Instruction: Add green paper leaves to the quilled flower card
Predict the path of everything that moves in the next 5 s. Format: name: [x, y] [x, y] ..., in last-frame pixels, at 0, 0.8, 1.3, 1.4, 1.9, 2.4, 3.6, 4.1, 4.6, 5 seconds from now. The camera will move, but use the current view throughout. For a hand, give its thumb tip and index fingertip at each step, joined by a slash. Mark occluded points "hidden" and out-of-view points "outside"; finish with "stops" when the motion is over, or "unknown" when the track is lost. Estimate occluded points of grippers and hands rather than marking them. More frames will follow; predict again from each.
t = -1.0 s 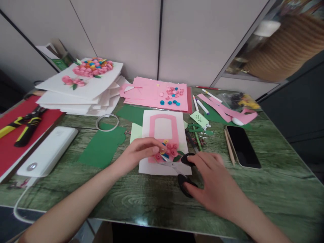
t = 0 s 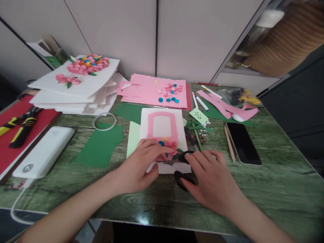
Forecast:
black-handled scissors: [180, 167] [180, 167] [179, 166] [178, 166] [181, 162] [212, 137] [214, 143] stops
white card with pink basket and quilled flowers: [163, 140] [163, 140] [163, 140] [163, 140] [163, 140] [163, 140] [164, 149] stops
small green paper leaf: [179, 151] [179, 151] [179, 151] [179, 151] [179, 151] [179, 151] [184, 167] [184, 167] [183, 168] [175, 170]
left hand: [151, 166]/[176, 153] [153, 159]/[167, 145] [163, 158]/[162, 140] [163, 159]/[162, 141] [160, 154]/[157, 135] [157, 153]/[157, 136] [168, 167]/[167, 149] [163, 159]/[161, 143] [164, 160]/[162, 143] [172, 173]/[172, 153]
right hand: [183, 175]/[185, 162] [182, 174]/[185, 161] [182, 171]/[185, 157] [182, 172]/[184, 157] [187, 166]/[190, 153] [215, 142]/[222, 140] [185, 168]/[180, 168] [187, 168]/[187, 165] [188, 167]/[189, 170] [179, 174]/[181, 171]

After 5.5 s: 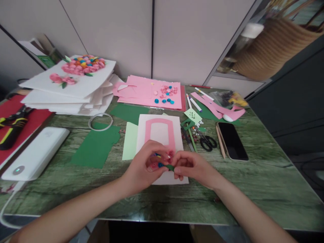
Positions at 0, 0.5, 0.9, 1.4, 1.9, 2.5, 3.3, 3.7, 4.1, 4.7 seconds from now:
left hand: [168, 168]/[170, 152] [164, 164]/[168, 150] [161, 163]/[168, 151] [166, 167]/[168, 149] [166, 169]/[168, 152] [167, 169]/[172, 157] [165, 171]/[174, 160] stops
right hand: [174, 171]/[174, 167] [173, 168]/[171, 163] [173, 167]/[172, 166] [173, 166]/[174, 168] [173, 162]/[175, 164] [171, 162]/[174, 165] [173, 161]/[176, 163] [174, 161]/[179, 158] stops

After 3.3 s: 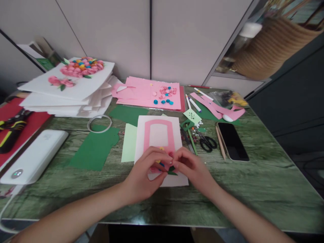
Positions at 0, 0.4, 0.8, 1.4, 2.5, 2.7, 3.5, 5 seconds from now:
small green paper leaf: [173, 173] [173, 173] [173, 173] [173, 173] [167, 162] [167, 163] [166, 174] [170, 171]
left hand: [164, 173]/[172, 162] [164, 173]/[172, 162] [164, 172]/[173, 161] [163, 172]/[174, 163] [166, 162]/[162, 150] [165, 163]/[162, 151] [168, 173]/[167, 162] [169, 174]/[171, 167]
right hand: [172, 162]/[175, 165] [173, 163]/[178, 160] [173, 165]/[177, 161] [173, 164]/[177, 158] [177, 165]/[175, 159] [177, 166]/[175, 158] [175, 170]/[175, 163] [175, 174]/[169, 166]

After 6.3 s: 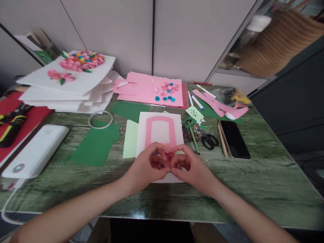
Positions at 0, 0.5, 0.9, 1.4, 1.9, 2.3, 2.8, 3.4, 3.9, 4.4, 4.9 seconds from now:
small green paper leaf: [170, 169] [171, 166] [175, 170] [175, 170] [175, 170] [175, 170] [168, 160] stops
left hand: [170, 170]/[168, 154] [169, 168]/[165, 149] [170, 166]/[171, 152] [170, 171]/[178, 155] [171, 170]/[180, 157] [170, 169]/[179, 157] [168, 160]/[167, 145] [169, 163]/[168, 149] stops
right hand: [171, 172]/[172, 155] [175, 164]/[177, 150] [177, 158]/[177, 159] [178, 155]/[178, 156] [180, 157]/[180, 158] [180, 159]/[180, 160] [176, 163]/[175, 165] stops

